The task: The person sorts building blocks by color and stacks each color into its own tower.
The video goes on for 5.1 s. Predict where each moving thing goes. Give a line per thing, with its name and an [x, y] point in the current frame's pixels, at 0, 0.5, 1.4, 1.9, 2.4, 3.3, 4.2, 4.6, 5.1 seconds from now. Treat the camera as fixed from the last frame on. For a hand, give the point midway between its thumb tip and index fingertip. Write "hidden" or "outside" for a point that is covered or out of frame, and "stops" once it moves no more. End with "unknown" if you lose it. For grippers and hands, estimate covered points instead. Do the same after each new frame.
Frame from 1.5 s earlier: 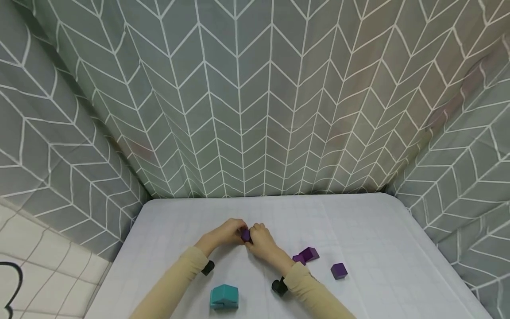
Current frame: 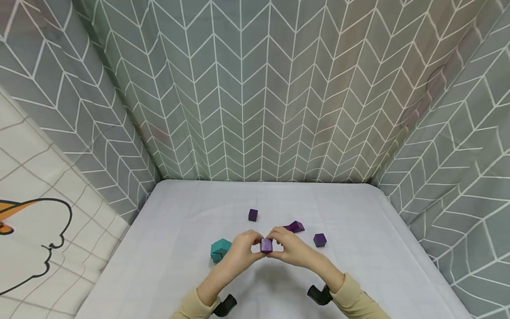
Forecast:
purple cube: [266, 245] [260, 265] stops
purple cube: [253, 214] [253, 214] [253, 214] [253, 214] [251, 214] [254, 214] [271, 249] [273, 264] [270, 268]
left hand: [264, 251] [258, 270] stops
right hand: [264, 253] [258, 273] [259, 274] [252, 237] [247, 210] [250, 217] [265, 254] [266, 271] [263, 274]

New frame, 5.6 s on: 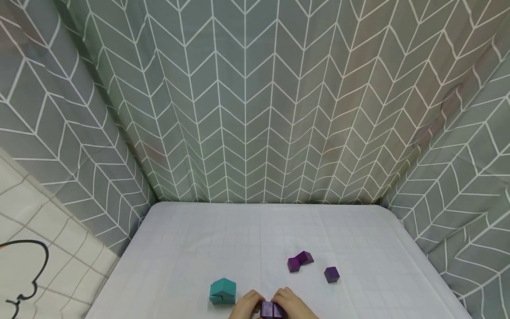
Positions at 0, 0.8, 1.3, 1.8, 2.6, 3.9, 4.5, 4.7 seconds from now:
purple cube: [331, 275] [331, 275] [331, 275] [331, 275] [332, 275] [324, 257] [276, 288] [271, 297]
right hand: [270, 315] [272, 305] [306, 255] [317, 258] [327, 279] [321, 261] [270, 293] [264, 302]

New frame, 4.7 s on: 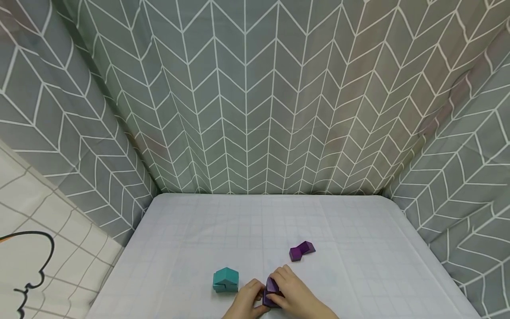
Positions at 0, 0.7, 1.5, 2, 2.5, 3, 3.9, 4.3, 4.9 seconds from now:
right hand: [266, 292] [264, 300] [263, 303] [262, 298] [282, 232] [295, 225] [293, 259] [293, 260] [295, 256]

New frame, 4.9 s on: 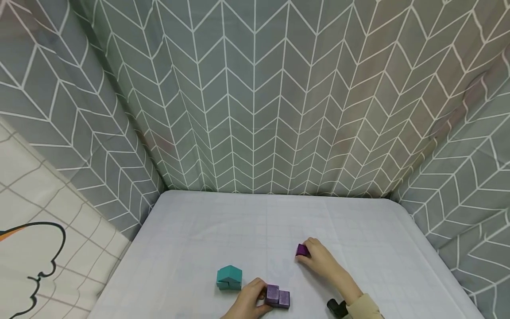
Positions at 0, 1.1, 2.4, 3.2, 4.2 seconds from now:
magenta-purple cube: [302, 251] [287, 285] [284, 293] stops
right hand: [299, 257] [282, 292] [280, 303] [279, 299] [295, 256]

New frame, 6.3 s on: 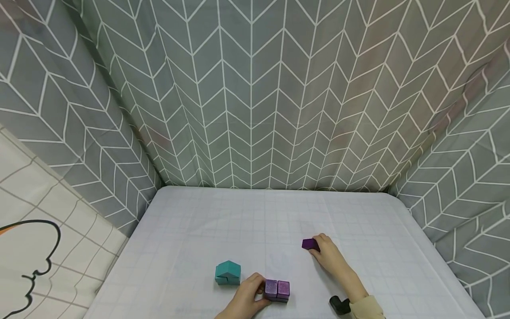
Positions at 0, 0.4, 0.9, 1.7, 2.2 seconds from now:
purple triangular block: [310, 244] [307, 242] [292, 250] [275, 285] [275, 285]
right hand: [311, 248] [308, 246] [291, 254] [273, 290] [272, 292]

